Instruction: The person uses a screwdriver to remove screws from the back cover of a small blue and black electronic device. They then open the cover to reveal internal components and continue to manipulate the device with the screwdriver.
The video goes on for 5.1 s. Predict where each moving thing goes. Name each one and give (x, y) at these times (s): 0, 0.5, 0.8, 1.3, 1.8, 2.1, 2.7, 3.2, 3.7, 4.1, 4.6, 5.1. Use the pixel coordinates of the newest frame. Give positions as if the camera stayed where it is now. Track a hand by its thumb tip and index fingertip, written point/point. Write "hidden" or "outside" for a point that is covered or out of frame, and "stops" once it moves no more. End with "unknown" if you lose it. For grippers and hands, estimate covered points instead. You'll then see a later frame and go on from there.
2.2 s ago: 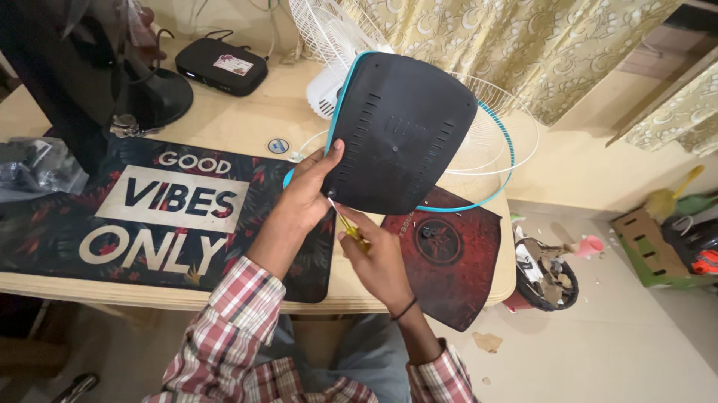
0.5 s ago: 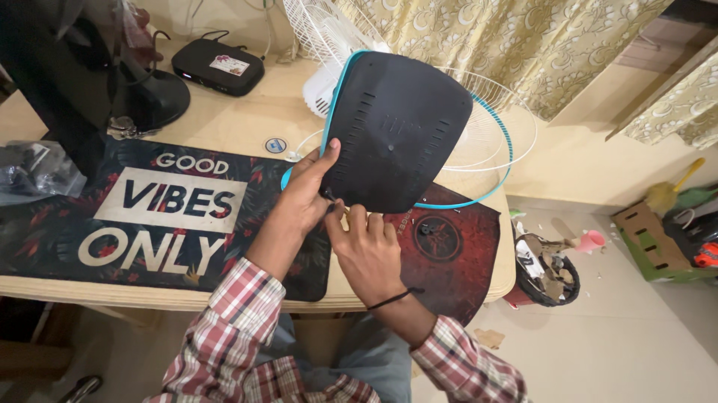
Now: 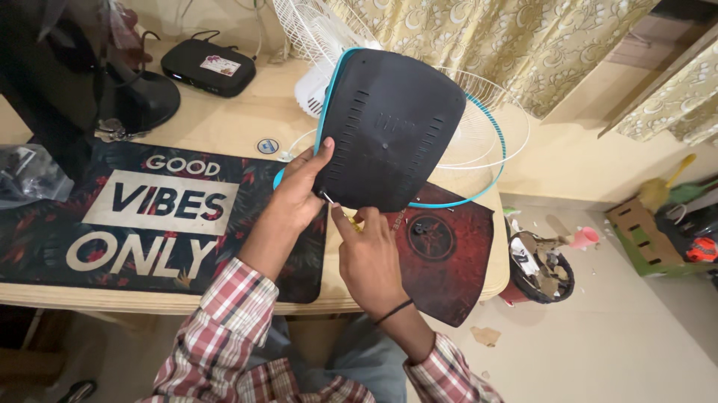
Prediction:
yellow-handled screwdriver: (350, 219) (349, 233) (341, 234) (341, 220) (342, 217) (336, 204) (356, 221) (342, 224) (340, 220) (340, 207) (337, 207) (352, 218)
right hand: (351, 242)/(335, 205) (345, 240)/(333, 232) (344, 224)/(331, 211) (341, 223)/(333, 202) (340, 218)/(334, 197) (343, 223)/(341, 204) (352, 233)/(339, 205) (346, 233)/(335, 217) (344, 225)/(337, 203) (345, 223)/(338, 204) (341, 223)/(338, 209) (355, 226)/(348, 204)

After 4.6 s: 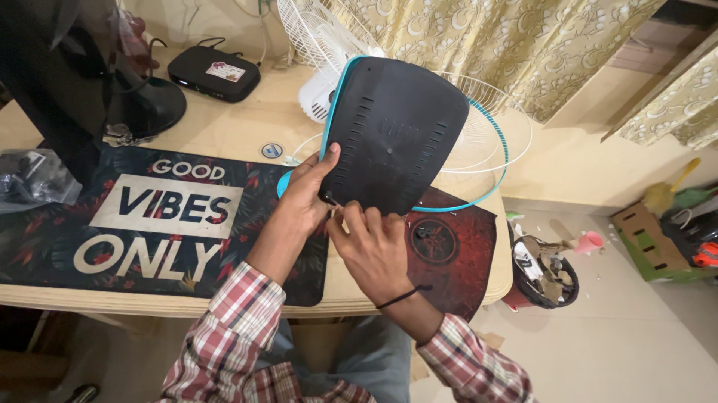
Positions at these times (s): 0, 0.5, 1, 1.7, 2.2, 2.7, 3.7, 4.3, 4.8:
yellow-handled screwdriver: (342, 210) (356, 221) (352, 235) (351, 236) (349, 220) (355, 220) (351, 233) hidden hidden
right hand: (346, 226)/(343, 212) (360, 230)/(352, 207) (354, 225)/(341, 214) (352, 225)/(337, 215) (344, 218)/(344, 208) (352, 229)/(344, 215) (351, 222)/(336, 211) (347, 224)/(339, 201) (351, 214)/(343, 189)

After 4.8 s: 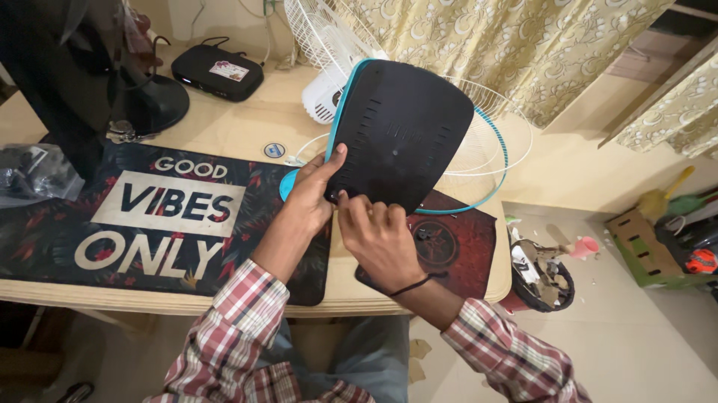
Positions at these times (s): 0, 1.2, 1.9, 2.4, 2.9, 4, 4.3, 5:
yellow-handled screwdriver: hidden (355, 232) (352, 222) (359, 219) (367, 215) (364, 208) (464, 220) (464, 232)
right hand: (356, 214)/(349, 190) (355, 220)/(335, 214) (354, 220)/(335, 217) (362, 223)/(356, 198) (367, 224)/(353, 192) (344, 204)/(361, 203) (458, 228)/(460, 211) (464, 238)/(471, 229)

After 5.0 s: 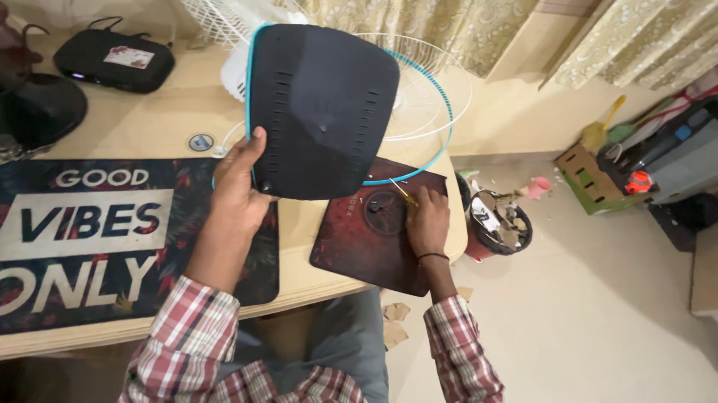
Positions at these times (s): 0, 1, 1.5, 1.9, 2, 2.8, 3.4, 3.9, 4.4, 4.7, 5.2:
black plastic base cover: (322, 113) (321, 119) (323, 117) (328, 117) (328, 117) (337, 116) (347, 186) (348, 184) (347, 191) (348, 191) (344, 195)
turquoise and white table fan: (247, 76) (243, 85) (248, 84) (249, 82) (250, 82) (256, 83) (274, 84) (280, 103) (278, 120) stops
small black rubber foot with screw: (266, 186) hidden hidden hidden hidden hidden hidden hidden hidden hidden (313, 159)
left hand: (258, 133)/(264, 133) (258, 139)/(264, 135) (262, 141)/(266, 137) (265, 145)/(267, 138) (267, 146)/(268, 137) (291, 159)/(274, 140) (273, 165)/(254, 146) (272, 182)/(259, 167) (269, 200)/(250, 175) (277, 214)/(269, 194) (302, 173)/(304, 154)
right hand: (412, 204)/(418, 195) (250, 191)/(278, 202) (258, 200)/(267, 190) (272, 204)/(275, 191) (273, 203)/(277, 190) (279, 200)/(280, 185) (292, 189)/(290, 175) (302, 178)/(302, 166) (303, 189)/(303, 177) (310, 183)/(312, 172) (322, 167)/(322, 153)

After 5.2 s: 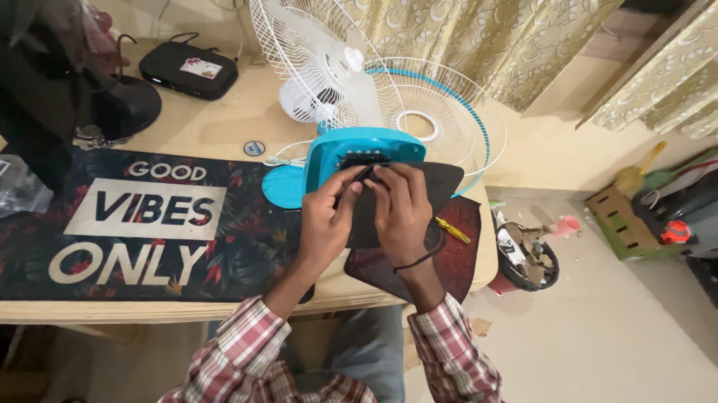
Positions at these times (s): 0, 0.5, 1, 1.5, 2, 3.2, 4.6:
left hand: (359, 183)/(363, 167) (354, 175)/(364, 161) (351, 175)/(360, 163) (353, 179)/(362, 165) (352, 182)/(360, 168) (343, 179)/(351, 164) (349, 182)/(357, 167)
right hand: (378, 180)/(381, 167) (368, 172)/(376, 161) (374, 175)/(369, 158) (365, 169)/(374, 155) (364, 186)/(362, 171) (353, 169)/(367, 153) (365, 175)/(368, 157)

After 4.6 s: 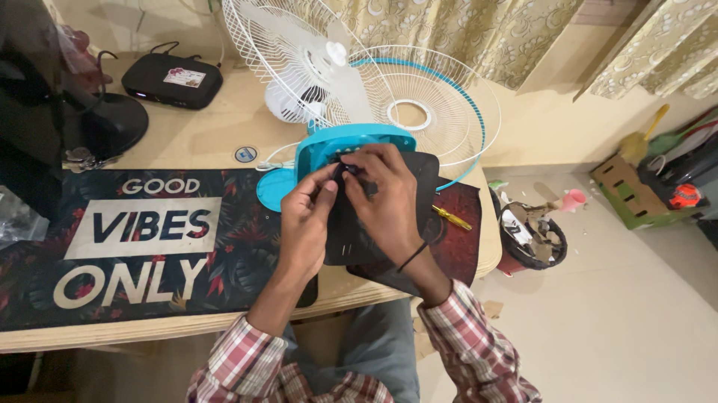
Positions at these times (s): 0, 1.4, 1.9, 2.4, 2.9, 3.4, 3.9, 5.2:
black plastic base cover: (376, 208) (378, 204) (377, 205) (376, 208) (375, 210) (289, 194) (146, 197) (204, 188)
small black rubber foot with screw: (349, 169) (340, 164) (337, 167) (334, 165) (354, 168) (394, 191) (308, 231) (307, 214)
left hand: (334, 182)/(340, 165) (328, 181)/(336, 164) (327, 183)/(333, 166) (323, 184)/(329, 166) (322, 183)/(325, 166) (190, 184)/(201, 165) (60, 249)/(54, 230) (248, 225)/(248, 209)
right hand: (348, 174)/(348, 155) (335, 166)/(345, 158) (342, 176)/(338, 157) (350, 186)/(339, 166) (354, 173)/(356, 167) (399, 192)/(398, 185) (313, 230)/(309, 226) (314, 213)/(315, 205)

